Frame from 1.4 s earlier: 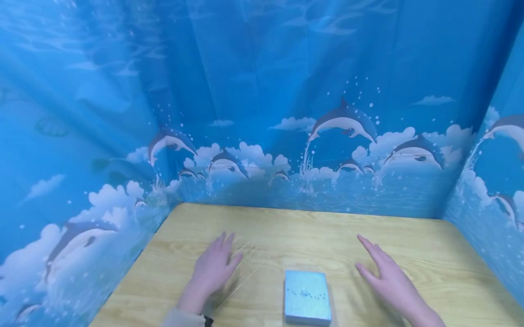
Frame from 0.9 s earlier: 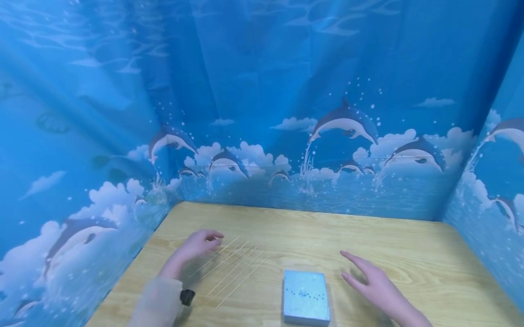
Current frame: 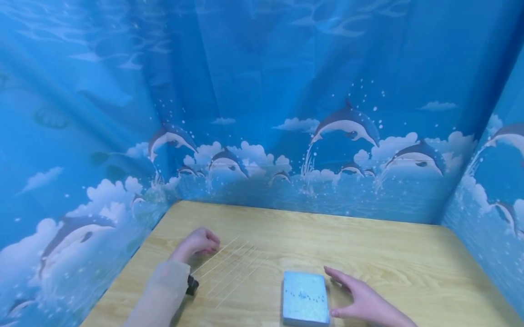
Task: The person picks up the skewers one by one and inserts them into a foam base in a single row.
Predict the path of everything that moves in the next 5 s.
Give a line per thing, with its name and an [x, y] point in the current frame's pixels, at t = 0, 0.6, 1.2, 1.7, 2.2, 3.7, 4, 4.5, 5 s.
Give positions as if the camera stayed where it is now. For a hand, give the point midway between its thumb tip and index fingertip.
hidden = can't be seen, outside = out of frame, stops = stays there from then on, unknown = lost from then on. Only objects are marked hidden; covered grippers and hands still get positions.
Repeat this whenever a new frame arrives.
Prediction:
thin wooden skewer: [216, 255] [216, 255] [214, 254] [225, 243] [261, 234] [322, 265] [325, 265] [326, 266] [329, 269]
left hand: [217, 247] [218, 251] [217, 249] [230, 233] [261, 234] [324, 263] [326, 263] [327, 264] [330, 268]

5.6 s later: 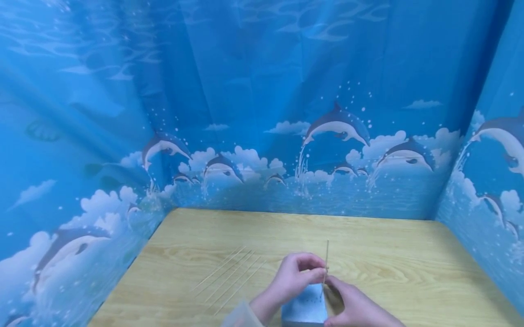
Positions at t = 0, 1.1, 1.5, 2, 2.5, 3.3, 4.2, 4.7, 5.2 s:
left hand: [327, 270] [312, 256] [280, 236] [239, 234] [230, 241] [220, 255] [220, 259] [220, 260] [219, 252]

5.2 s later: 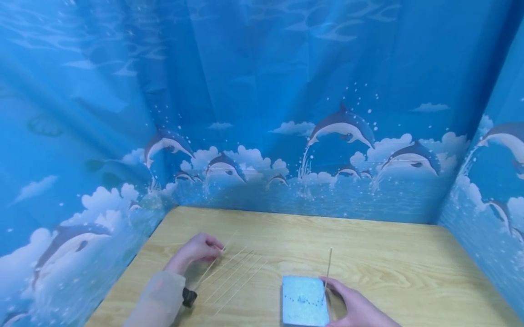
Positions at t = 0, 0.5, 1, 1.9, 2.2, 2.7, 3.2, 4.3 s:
thin wooden skewer: [216, 260] [241, 246] [271, 253] [309, 266] [315, 266] [319, 270] stops
left hand: [220, 252] [242, 239] [272, 248] [310, 263] [316, 264] [320, 268] stops

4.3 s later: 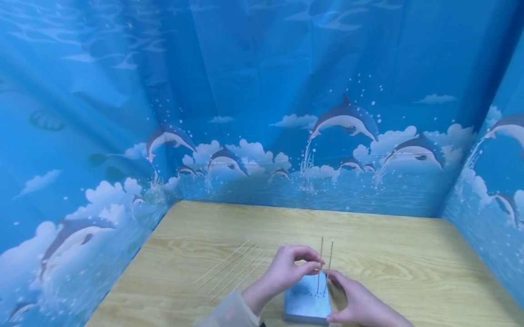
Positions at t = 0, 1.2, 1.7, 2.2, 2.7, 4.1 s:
left hand: [322, 263] [326, 269] [300, 252] [257, 236] [238, 241] [223, 255]

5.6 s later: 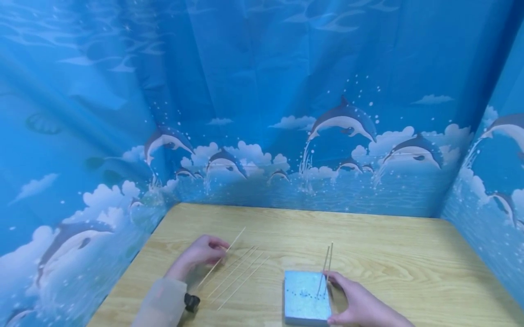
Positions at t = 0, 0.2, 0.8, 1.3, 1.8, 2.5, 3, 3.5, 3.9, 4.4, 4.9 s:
thin wooden skewer: [222, 257] [226, 255] [251, 240] [277, 243] [303, 257] [314, 267] stops
left hand: [226, 251] [230, 248] [251, 238] [278, 243] [303, 256] [315, 266] stops

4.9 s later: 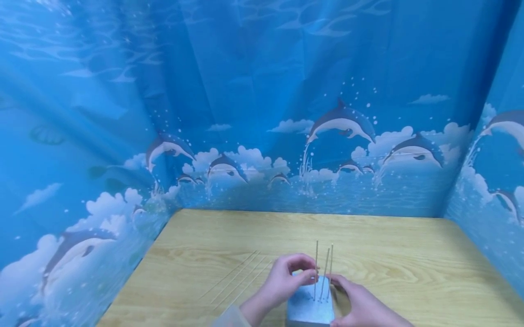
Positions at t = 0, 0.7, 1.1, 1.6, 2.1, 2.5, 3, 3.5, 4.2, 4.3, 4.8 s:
left hand: [317, 270] [319, 273] [318, 274] [319, 275] [300, 263] [266, 254] [237, 248] [231, 262] [232, 269] stops

